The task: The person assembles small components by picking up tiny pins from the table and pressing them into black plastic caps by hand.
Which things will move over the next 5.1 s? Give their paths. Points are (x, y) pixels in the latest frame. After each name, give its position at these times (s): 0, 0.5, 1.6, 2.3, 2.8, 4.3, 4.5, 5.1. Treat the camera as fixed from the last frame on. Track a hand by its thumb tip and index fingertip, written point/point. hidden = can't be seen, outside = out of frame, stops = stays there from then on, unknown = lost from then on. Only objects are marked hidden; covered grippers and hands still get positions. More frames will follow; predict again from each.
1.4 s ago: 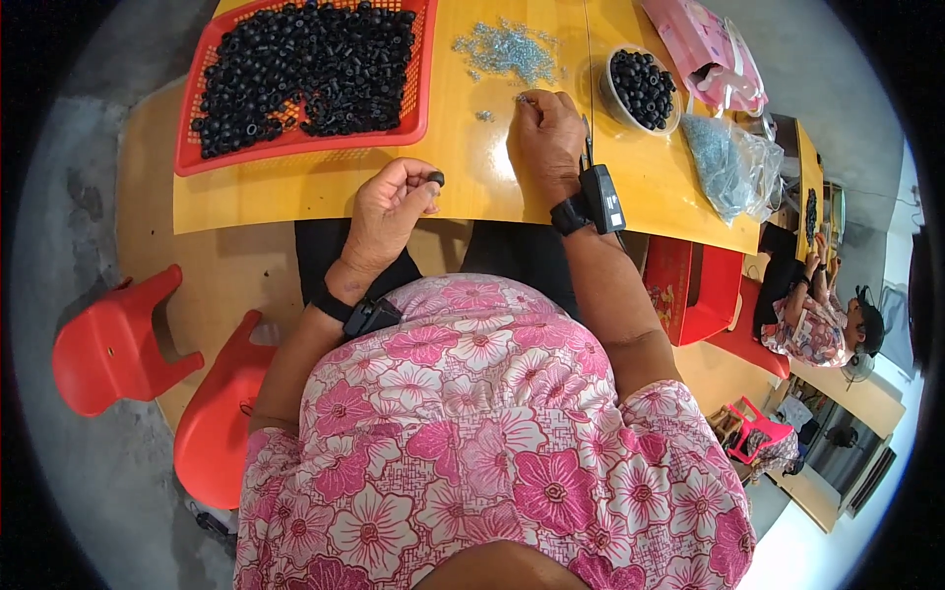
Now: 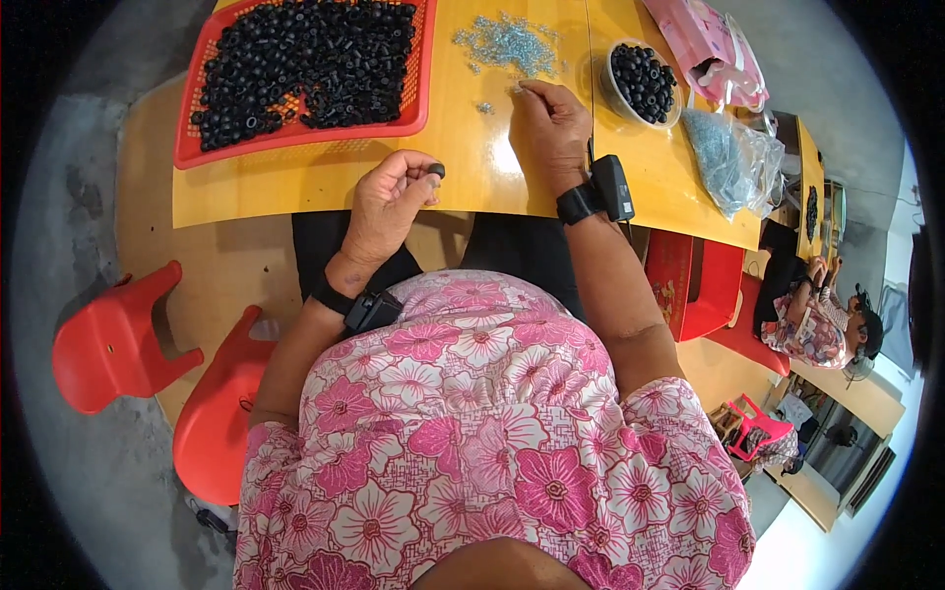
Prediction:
black plastic cap: (436, 171) (437, 168) (442, 168) (441, 167) (441, 170) (491, 145) stops
tiny silver metal pin: (517, 88) (518, 88) (525, 89) (523, 91) (522, 96) (489, 122) stops
left hand: (433, 180)/(438, 169) (434, 176)/(437, 170) (439, 177)/(443, 169) (439, 177)/(443, 167) (438, 179)/(442, 171) (485, 152)/(489, 140) stops
right hand: (524, 95)/(524, 91) (525, 94)/(527, 89) (531, 95)/(531, 90) (532, 99)/(533, 92) (527, 101)/(530, 103) (505, 130)/(503, 121) stops

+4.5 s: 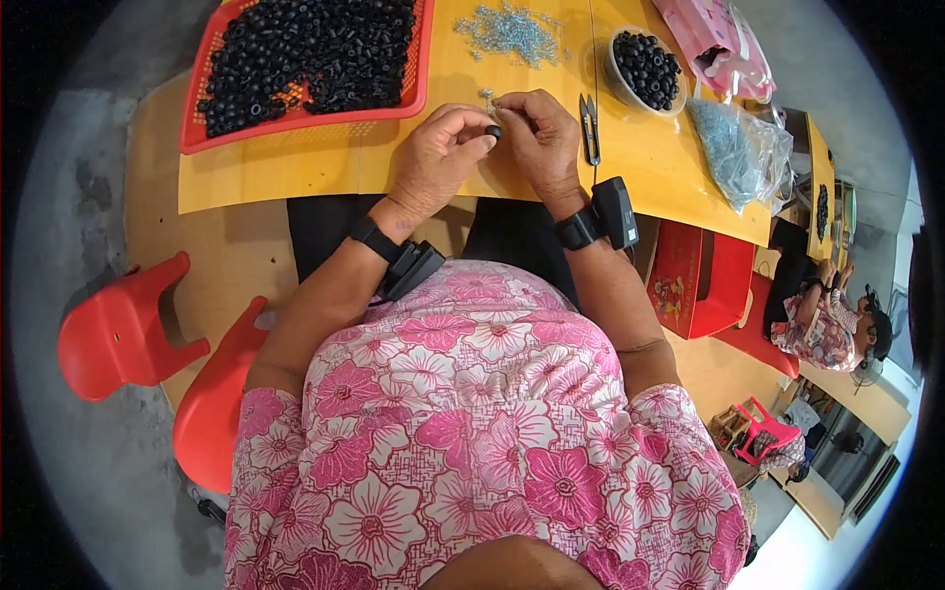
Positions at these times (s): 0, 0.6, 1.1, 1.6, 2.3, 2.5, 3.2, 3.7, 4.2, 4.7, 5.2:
black plastic cap: (492, 131) (489, 127) (479, 122) (483, 122) (482, 121) (479, 122) (462, 123) (297, 215) (250, 241) (235, 256) (173, 184)
left hand: (491, 143)/(491, 130) (485, 139)/(488, 124) (476, 130)/(481, 115) (479, 130)/(483, 120) (479, 131)/(482, 118) (477, 132)/(479, 118) (455, 130)/(466, 120) (301, 226)/(299, 209) (249, 247)/(247, 236) (240, 260)/(236, 251) (175, 195)/(172, 184)
right hand: (505, 115)/(504, 107) (504, 119)/(501, 109) (508, 116)/(505, 110) (503, 121)/(502, 114) (508, 117)/(505, 113) (514, 113)/(511, 111) (494, 168)/(490, 162) (506, 170)/(499, 164) (485, 199)/(474, 182) (492, 189)/(482, 173) (496, 200)/(483, 178)

